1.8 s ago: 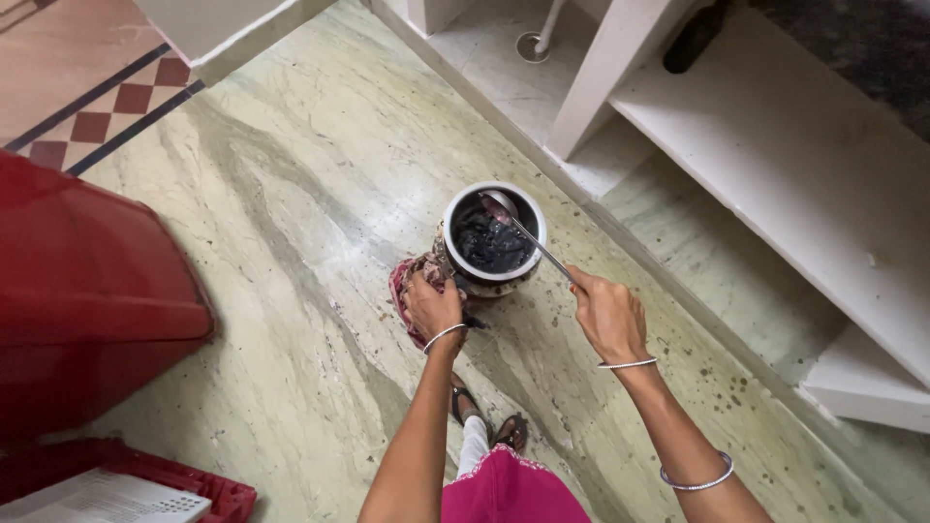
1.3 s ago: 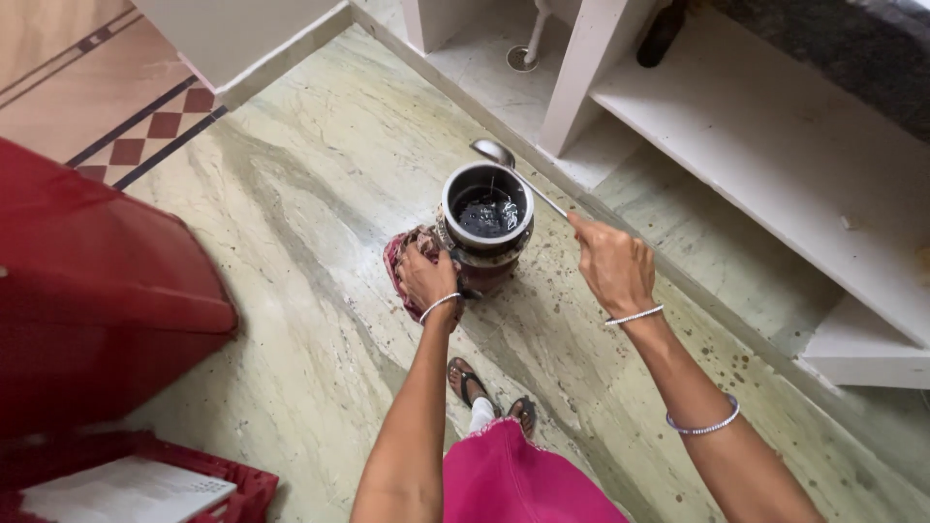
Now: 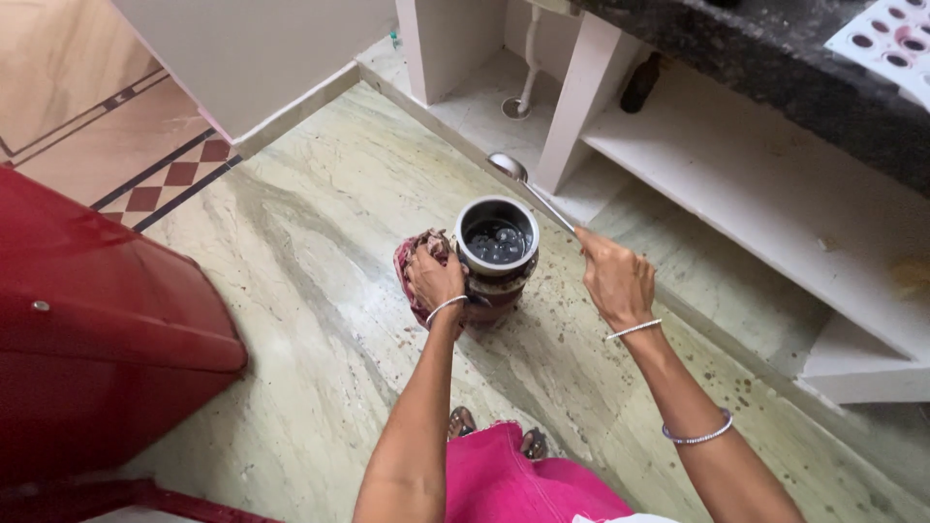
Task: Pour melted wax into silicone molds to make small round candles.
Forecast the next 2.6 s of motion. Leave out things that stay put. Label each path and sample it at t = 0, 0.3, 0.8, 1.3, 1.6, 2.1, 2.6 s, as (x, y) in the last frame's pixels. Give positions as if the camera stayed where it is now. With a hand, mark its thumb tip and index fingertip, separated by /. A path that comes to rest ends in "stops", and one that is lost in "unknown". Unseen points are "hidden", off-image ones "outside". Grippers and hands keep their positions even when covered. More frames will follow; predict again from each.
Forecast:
long steel ladle: (541, 199) (530, 200) (518, 201) (522, 205) (523, 206) (527, 215) (525, 218)
pink patterned cloth: (421, 267) (417, 264) (413, 262) (414, 266) (416, 270) (418, 269) (410, 282)
left hand: (452, 252)/(428, 248) (450, 248)/(422, 242) (444, 251)/(418, 245) (439, 255)/(416, 248) (440, 261)/(415, 251) (445, 265)/(420, 255) (438, 274)/(415, 266)
right hand: (592, 251)/(576, 232) (576, 251)/(565, 231) (563, 250)/(554, 230) (567, 260)/(550, 233) (568, 262)/(551, 237) (576, 270)/(554, 247) (568, 273)/(552, 250)

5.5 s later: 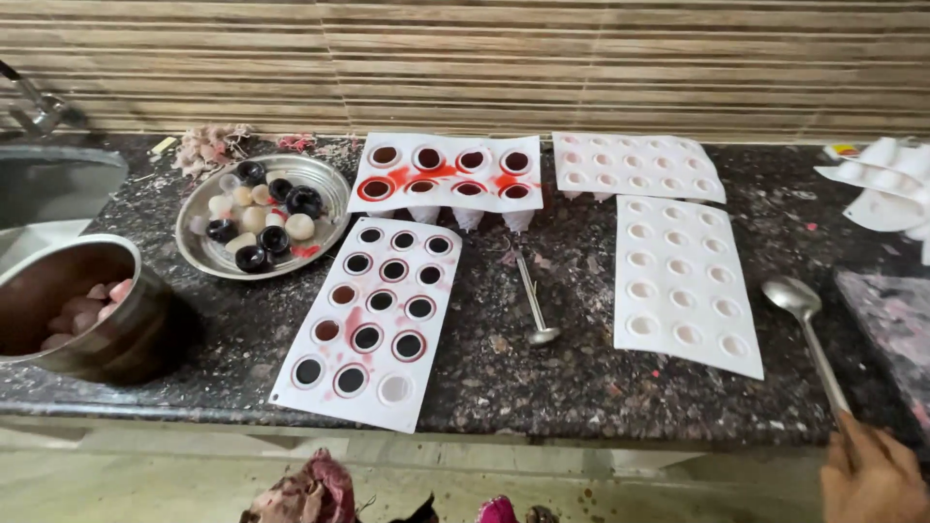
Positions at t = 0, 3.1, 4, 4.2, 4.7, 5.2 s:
long steel ladle: (817, 356) (751, 276) hidden hidden hidden hidden
right hand: (842, 453)/(854, 435) (670, 322)/(658, 283) outside/(526, 503) outside outside outside

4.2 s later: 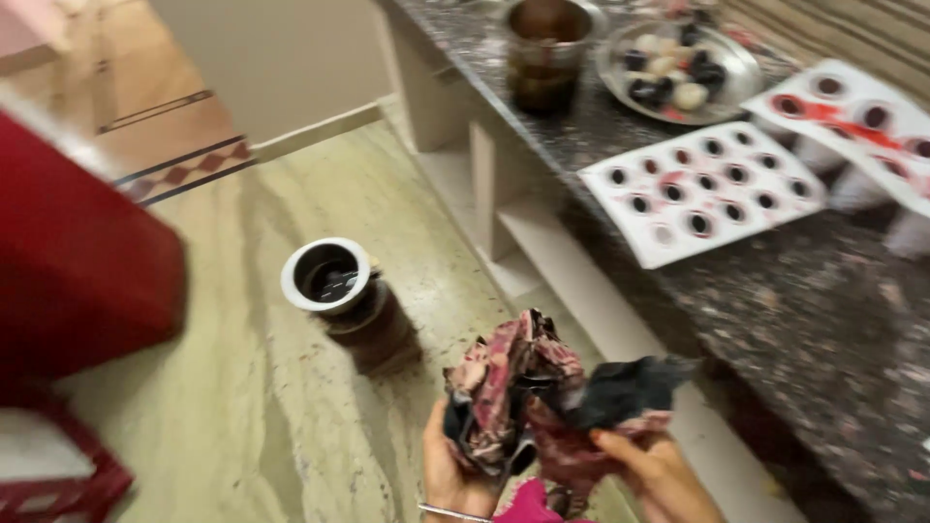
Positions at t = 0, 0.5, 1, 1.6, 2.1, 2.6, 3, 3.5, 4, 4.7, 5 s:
pink patterned cloth: (545, 407) (455, 479) (459, 465) (482, 402) (437, 450) (411, 397) (381, 359) (380, 345) (382, 347) (395, 369) (383, 356)
left hand: (443, 399)/(471, 376) (397, 522)/(362, 479) (247, 492)/(264, 471) (278, 429)/(289, 422) (306, 461)/(315, 463) (264, 439)/(282, 425) (276, 393)/(286, 387) (304, 365)/(303, 366) (313, 361)/(302, 373) (309, 406)/(305, 419) (308, 375)/(304, 384)
right hand: (613, 435)/(616, 424) (496, 468)/(487, 457) (598, 393)/(587, 401) (619, 348)/(618, 353) (577, 424)/(571, 388) (508, 343)/(504, 346) (469, 314)/(465, 316) (450, 295)/(448, 298) (438, 295)/(440, 298) (476, 314)/(475, 314) (461, 298)/(457, 300)

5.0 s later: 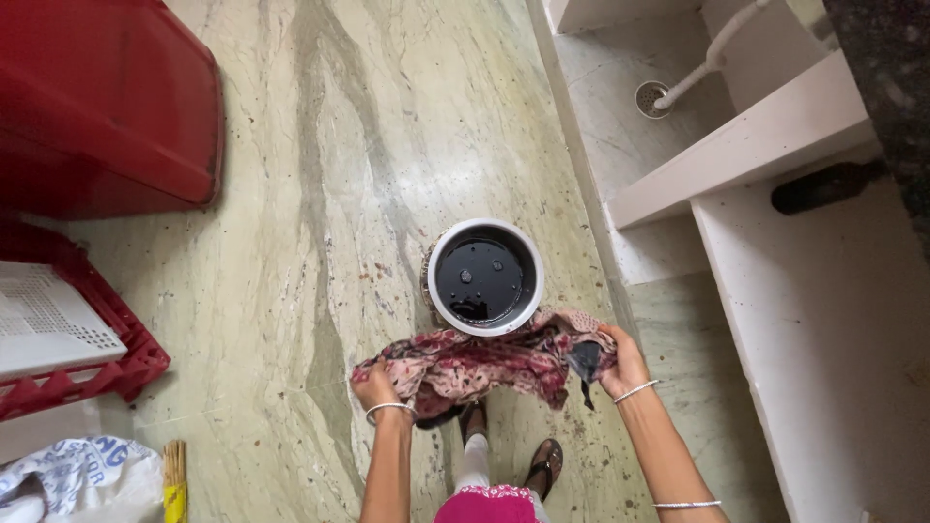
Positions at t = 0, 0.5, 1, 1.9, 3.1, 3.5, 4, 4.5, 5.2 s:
steel pot of dark melted wax: (485, 278) (485, 278) (485, 278) (478, 289) (478, 289) (479, 290) (479, 291) (479, 296) (667, 358)
pink patterned cloth: (482, 368) (470, 362) (463, 370) (480, 371) (477, 372) (477, 377) (478, 379) (477, 383) (622, 455)
left hand: (380, 359)/(370, 361) (393, 346)/(369, 345) (398, 354)/(382, 352) (431, 307)/(400, 302) (404, 328)/(376, 320) (403, 316)/(406, 306) (435, 310)/(418, 305) (434, 315)/(419, 311) (581, 342)/(566, 328)
right hand: (603, 326)/(595, 326) (565, 306)/(555, 306) (515, 305)/(545, 300) (526, 315)/(548, 303) (526, 314)/(545, 301) (527, 315)/(545, 299) (527, 315)/(542, 301) (528, 318)/(540, 304) (703, 382)/(719, 367)

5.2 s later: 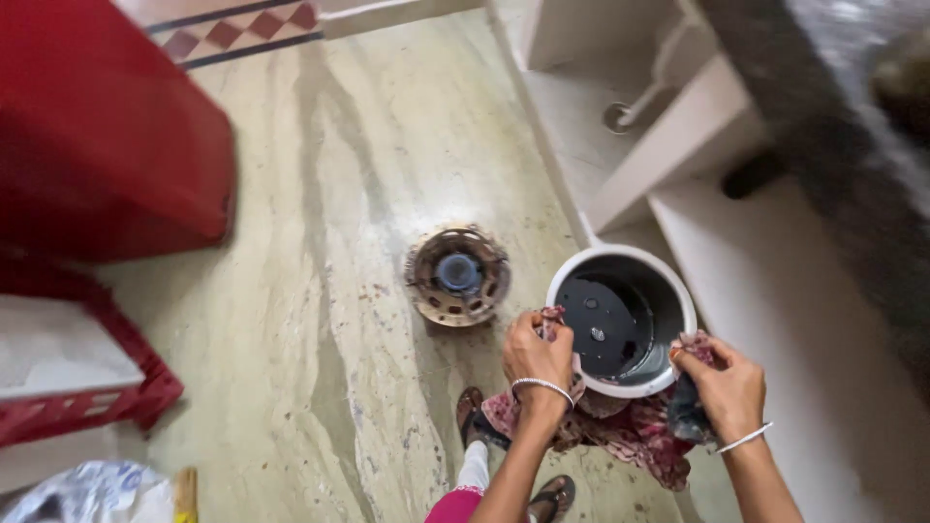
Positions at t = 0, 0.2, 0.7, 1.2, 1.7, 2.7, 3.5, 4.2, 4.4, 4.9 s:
steel pot of dark melted wax: (620, 320) (693, 322) outside outside outside outside outside outside stops
pink patterned cloth: (610, 427) (663, 441) outside outside outside outside outside outside outside outside
left hand: (554, 325)/(541, 316) (629, 319)/(609, 313) outside outside outside outside outside outside outside outside
right hand: (675, 353)/(690, 339) (762, 367)/(772, 356) outside outside outside outside outside outside outside outside

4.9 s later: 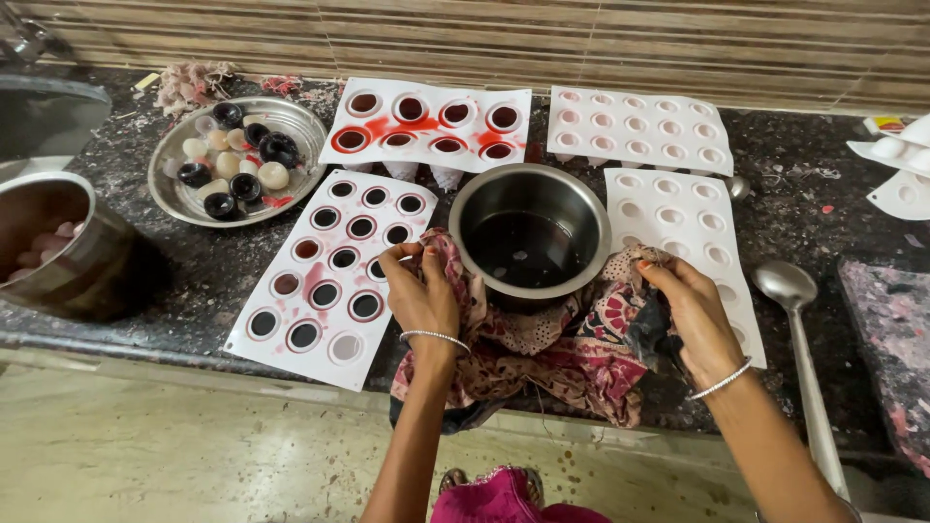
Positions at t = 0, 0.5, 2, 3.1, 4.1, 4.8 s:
steel pot of pink wax pieces: (61, 247) (61, 247) (61, 247) (12, 225) outside outside
left hand: (427, 249)/(413, 253) (466, 318)/(451, 302) outside outside outside outside
right hand: (645, 268)/(633, 262) (594, 334)/(605, 305) (291, 259)/(281, 249) (105, 173)/(93, 172) outside outside

